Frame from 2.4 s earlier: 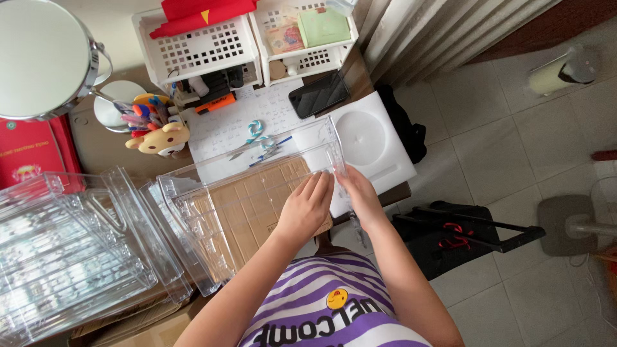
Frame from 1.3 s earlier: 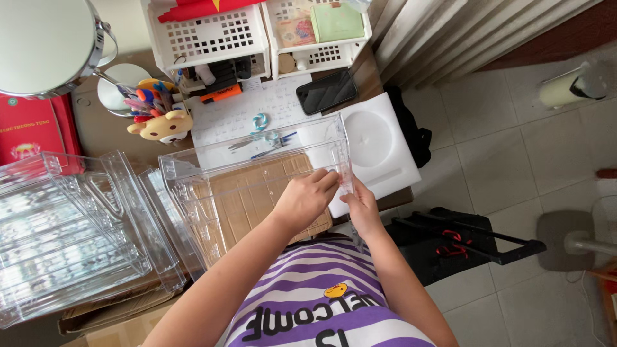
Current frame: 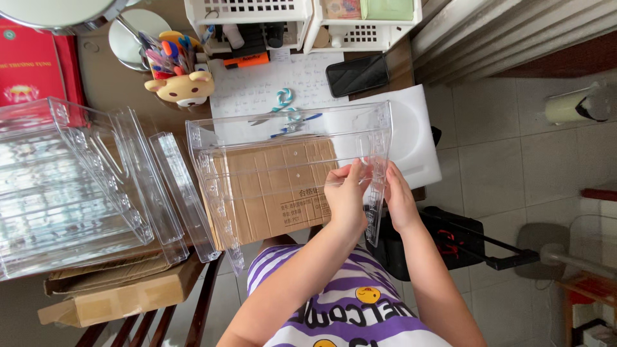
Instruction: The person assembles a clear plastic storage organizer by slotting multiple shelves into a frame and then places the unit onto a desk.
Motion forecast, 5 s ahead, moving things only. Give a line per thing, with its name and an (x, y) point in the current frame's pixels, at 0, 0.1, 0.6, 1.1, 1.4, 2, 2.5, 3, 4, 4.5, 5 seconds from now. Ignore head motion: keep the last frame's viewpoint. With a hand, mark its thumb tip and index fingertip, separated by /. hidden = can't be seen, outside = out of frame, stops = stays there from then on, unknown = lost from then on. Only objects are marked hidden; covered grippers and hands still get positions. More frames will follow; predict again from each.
clear plastic organizer frame: (292, 159) (290, 158) (284, 159) (285, 160) (286, 156) (289, 160) (303, 155) (298, 155) (305, 157) (302, 159) (300, 156)
clear plastic shelf strip: (294, 177) (292, 177) (290, 177) (294, 181) (294, 177) (295, 176) (301, 178) (289, 186) (287, 184) (284, 187) (283, 194)
left hand: (357, 162)/(353, 167) (355, 163)/(351, 170) (351, 167)/(349, 173) (351, 168)/(348, 174) (352, 166)/(347, 173) (352, 165)/(350, 173) (270, 228)/(262, 223) (220, 193)/(209, 173) (220, 185)/(215, 175) (226, 184)/(218, 173) (225, 191)/(215, 183)
right hand: (390, 169)/(372, 158) (390, 169)/(370, 160) (380, 180)/(367, 163) (369, 178)/(368, 168) (365, 167)/(370, 163) (362, 165)/(364, 152) (369, 165)/(367, 155) (373, 173)/(387, 163) (262, 215)/(250, 213) (261, 202)/(250, 195) (249, 216)/(222, 203)

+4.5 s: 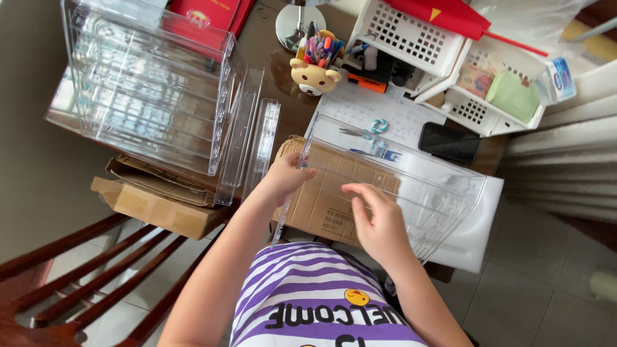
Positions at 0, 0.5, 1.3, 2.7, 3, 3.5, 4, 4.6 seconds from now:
clear plastic organizer frame: (386, 183) (383, 181) (376, 183) (382, 169) (380, 171) (367, 166) (361, 166) (359, 166)
clear plastic shelf strip: (263, 149) (263, 149) (263, 149) (261, 146) (263, 147) (231, 146) (349, 231) (354, 209)
left hand: (315, 169)/(309, 157) (308, 174)/(301, 164) (308, 173)/(303, 161) (267, 178)/(256, 176) (257, 169)/(254, 171) (228, 184)/(226, 196) (326, 249)/(349, 241) (324, 218)/(354, 214)
right hand: (355, 197)/(347, 187) (327, 203)/(315, 181) (448, 230)/(448, 221) (425, 236)/(430, 225) (429, 242)/(431, 228) (432, 251)/(425, 237) (444, 249)/(428, 236) (433, 240)/(421, 227)

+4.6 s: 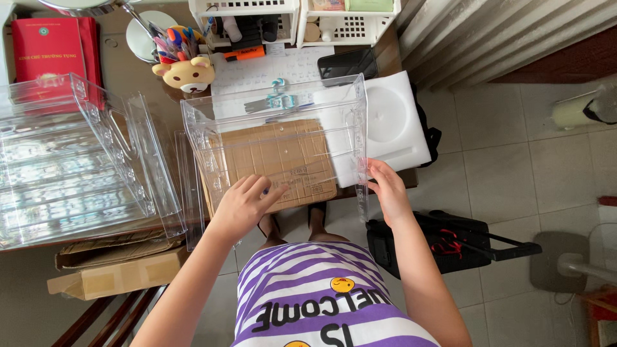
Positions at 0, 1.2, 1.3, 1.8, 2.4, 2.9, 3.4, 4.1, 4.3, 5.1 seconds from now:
clear plastic organizer frame: (280, 138) (292, 136) (294, 136) (293, 137) (296, 139) (295, 141) (296, 140) (298, 143) (292, 146) (287, 154)
left hand: (264, 201)/(287, 183) (282, 198)/(283, 184) (282, 198)/(283, 184) (282, 198)/(286, 174) (230, 202)/(219, 180) (241, 186)/(221, 180) (239, 187)/(220, 180) (239, 186)/(223, 180) (238, 190)/(227, 186) (242, 193)/(231, 187)
right hand: (375, 167)/(363, 162) (370, 169)/(367, 162) (370, 166)/(367, 161) (353, 164)/(358, 158) (353, 164)/(362, 150) (351, 167)/(362, 147) (351, 169)/(362, 146) (356, 171)/(367, 152) (353, 175)/(363, 151) (356, 172)/(359, 154)

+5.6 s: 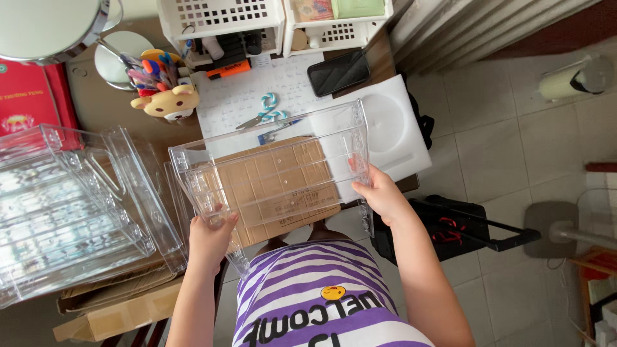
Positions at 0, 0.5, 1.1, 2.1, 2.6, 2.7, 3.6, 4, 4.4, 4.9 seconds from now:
clear plastic organizer frame: (277, 170) (276, 170) (285, 164) (288, 154) (286, 152) (284, 154) (284, 154) (293, 149) stops
clear plastic shelf strip: (287, 200) (286, 200) (290, 197) (287, 195) (289, 193) (288, 193) (289, 192) (295, 188) (294, 190) (287, 192)
left hand: (236, 214)/(223, 208) (235, 213)/(222, 205) (234, 210)/(220, 201) (226, 213)/(210, 205) (225, 212)/(216, 201) (227, 213)/(215, 201) (224, 220)/(202, 208) (235, 212)/(219, 203) (234, 211)/(220, 201) (174, 232)/(162, 226)
right hand: (352, 182)/(350, 161) (350, 179)/(351, 160) (352, 177)/(352, 161) (341, 185)/(349, 160) (356, 180)/(355, 154) (356, 179)/(355, 152) (368, 171)/(360, 156) (352, 175)/(356, 156) (352, 172)/(354, 154) (358, 176)/(369, 150)

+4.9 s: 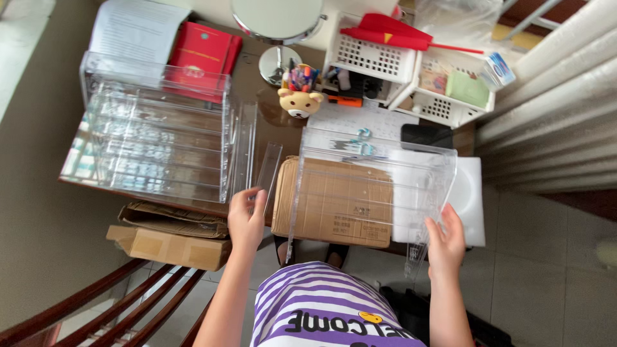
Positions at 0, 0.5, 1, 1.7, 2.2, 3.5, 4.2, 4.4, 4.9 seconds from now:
clear plastic shelf strip: (244, 154) (243, 160) (241, 149) (349, 243) (359, 237) (358, 230) stops
left hand: (267, 195)/(255, 189) (245, 203)/(241, 203) (200, 241)/(198, 240) (280, 249)/(288, 247) (299, 240)/(304, 239) (303, 230)/(305, 223) (305, 231)/(301, 217) (308, 225)/(286, 207) (312, 216)/(295, 208)
right hand: (425, 222)/(440, 206) (425, 218)/(429, 211) (485, 236)/(481, 231) (441, 253)/(428, 249) (426, 246)/(426, 248) (426, 240)/(439, 245) (420, 231)/(424, 230) stops

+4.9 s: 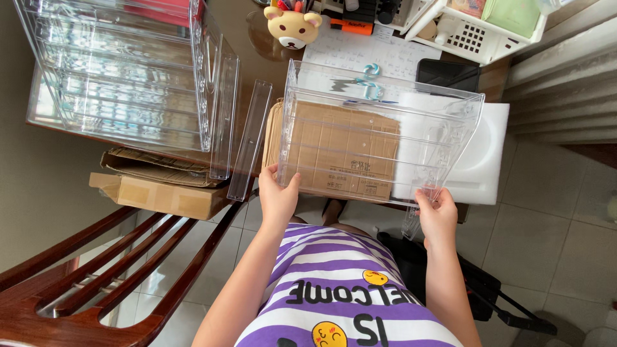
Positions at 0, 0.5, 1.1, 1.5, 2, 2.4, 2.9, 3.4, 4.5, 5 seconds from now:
clear plastic organizer frame: (374, 128) (373, 128) (365, 129) (358, 133) (360, 133) (358, 131) (363, 134) (354, 136) (366, 132) (370, 132)
right hand: (418, 190)/(422, 190) (417, 191)/(422, 188) (415, 194)/(420, 196) (413, 195)/(420, 188) (414, 195)/(414, 192) (414, 196)/(417, 187) (410, 197)/(410, 197) (407, 196)/(410, 195) (408, 191)/(412, 193) (406, 191)/(412, 191)

